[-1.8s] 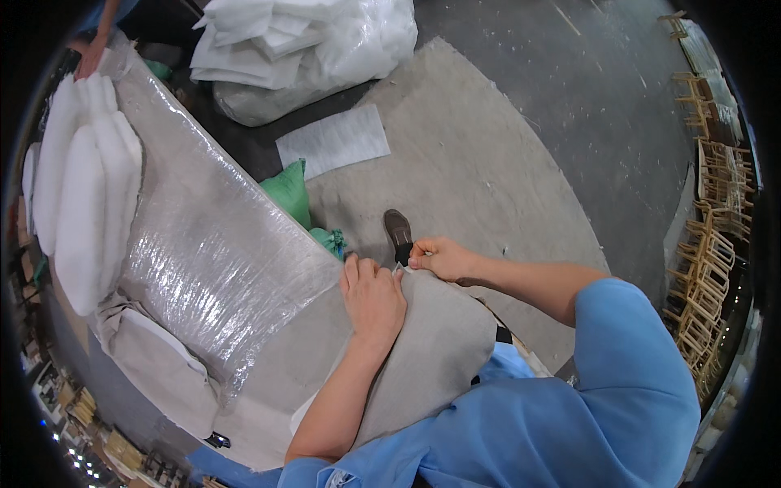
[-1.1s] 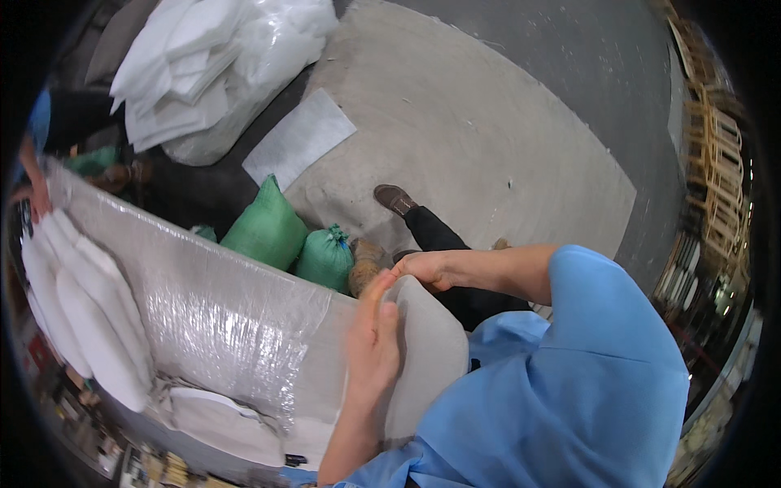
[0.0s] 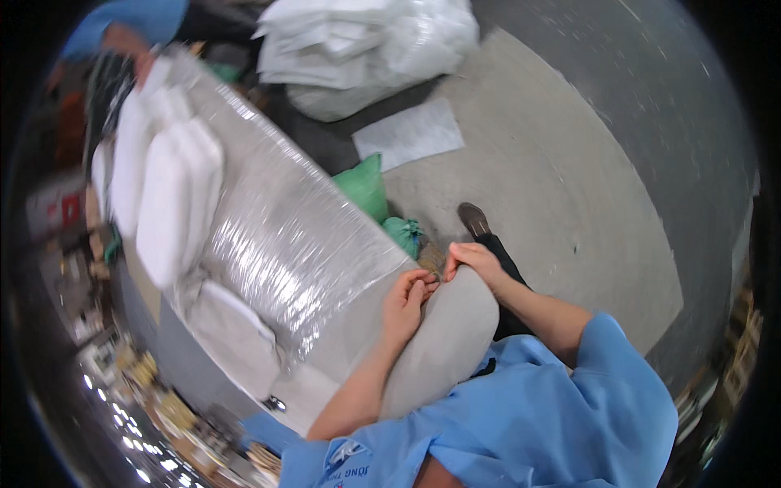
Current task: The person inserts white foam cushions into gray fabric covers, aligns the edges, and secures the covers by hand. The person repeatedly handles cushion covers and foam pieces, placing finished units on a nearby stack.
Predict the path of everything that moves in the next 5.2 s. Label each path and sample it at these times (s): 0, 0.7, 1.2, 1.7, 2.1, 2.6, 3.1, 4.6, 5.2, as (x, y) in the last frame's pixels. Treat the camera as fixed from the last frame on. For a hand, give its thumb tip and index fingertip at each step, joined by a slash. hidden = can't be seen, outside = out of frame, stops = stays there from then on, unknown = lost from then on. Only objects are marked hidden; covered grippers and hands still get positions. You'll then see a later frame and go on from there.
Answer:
gray fabric-covered cushion: (445, 335) (403, 361) (347, 335) (410, 378) (426, 370) (428, 362) (446, 365) (412, 368) (439, 358)
left hand: (418, 288)/(424, 280) (344, 385)/(352, 371) (291, 322)/(310, 284) (386, 331)/(394, 325) (430, 314)/(432, 296) (443, 313)/(444, 299) (474, 342)/(468, 347) (459, 324)/(454, 319) (491, 309)/(479, 302)
right hand: (454, 243)/(449, 268) (458, 368)/(422, 365) (440, 411)/(419, 370) (456, 417)/(448, 392) (457, 393)/(446, 369) (463, 330)/(461, 324) (458, 325)/(457, 328) (442, 334)/(448, 313) (477, 316)/(466, 319)

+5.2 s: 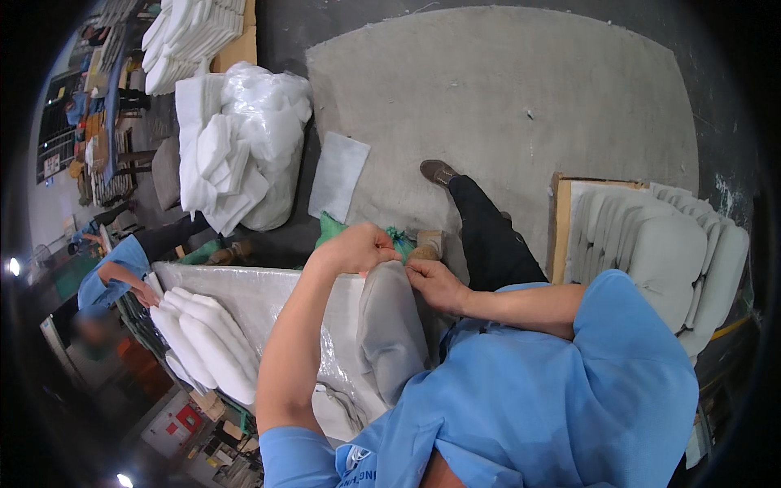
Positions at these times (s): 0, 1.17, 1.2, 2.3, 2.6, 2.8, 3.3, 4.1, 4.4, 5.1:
gray fabric-covered cushion: (392, 329) (401, 317) (402, 317) (429, 290) (413, 298) (399, 309) (423, 294) (421, 324) (432, 313) (426, 328)
left hand: (395, 260)/(386, 263) (391, 246)/(391, 257) (391, 245)/(391, 256) (398, 230)/(402, 238) (363, 248)/(364, 249) (377, 316)/(380, 303) (390, 298)/(386, 289) (383, 344)/(385, 348) (404, 344)/(415, 345) (410, 359)/(421, 363)
right hand: (402, 272)/(403, 281) (394, 249)/(392, 257) (394, 250)/(393, 257) (403, 246)/(405, 249) (394, 228)/(399, 236) (369, 183)/(372, 203) (353, 201)/(369, 223) (379, 301)/(379, 276) (372, 295)/(371, 281) (363, 301)/(364, 289)

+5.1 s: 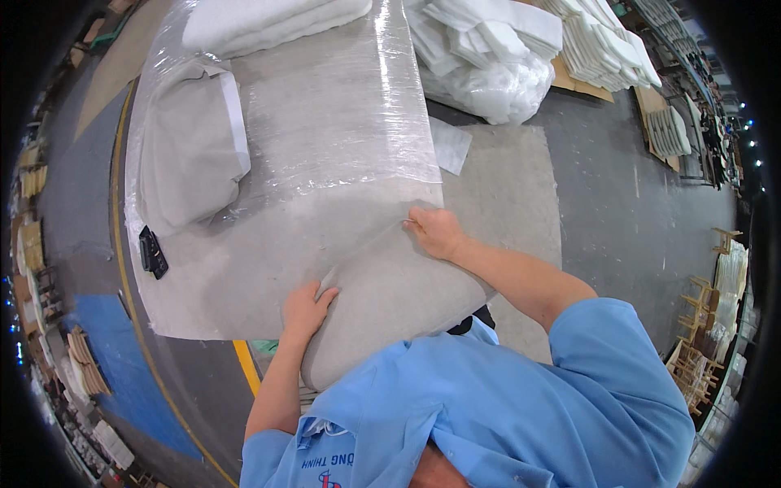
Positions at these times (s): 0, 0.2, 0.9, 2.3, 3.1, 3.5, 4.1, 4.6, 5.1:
gray fabric-covered cushion: (390, 295) (388, 299) (389, 285) (387, 302) (408, 307) (407, 305) (406, 294) (403, 294) (409, 305)
left hand: (333, 281)/(320, 290) (327, 282)/(318, 295) (307, 313)/(311, 301) (293, 316)/(322, 301) (370, 263)/(364, 260) (362, 254)/(358, 255) (335, 268)/(326, 277) (323, 329)/(306, 318) (332, 316)/(314, 327)
right hand: (405, 223)/(415, 222) (404, 225)/(413, 225) (495, 224)/(479, 220) (440, 323)/(406, 310) (392, 246)/(397, 238) (385, 237)/(391, 231) (423, 224)/(430, 221) (470, 262)/(476, 221) (452, 253)/(479, 236)

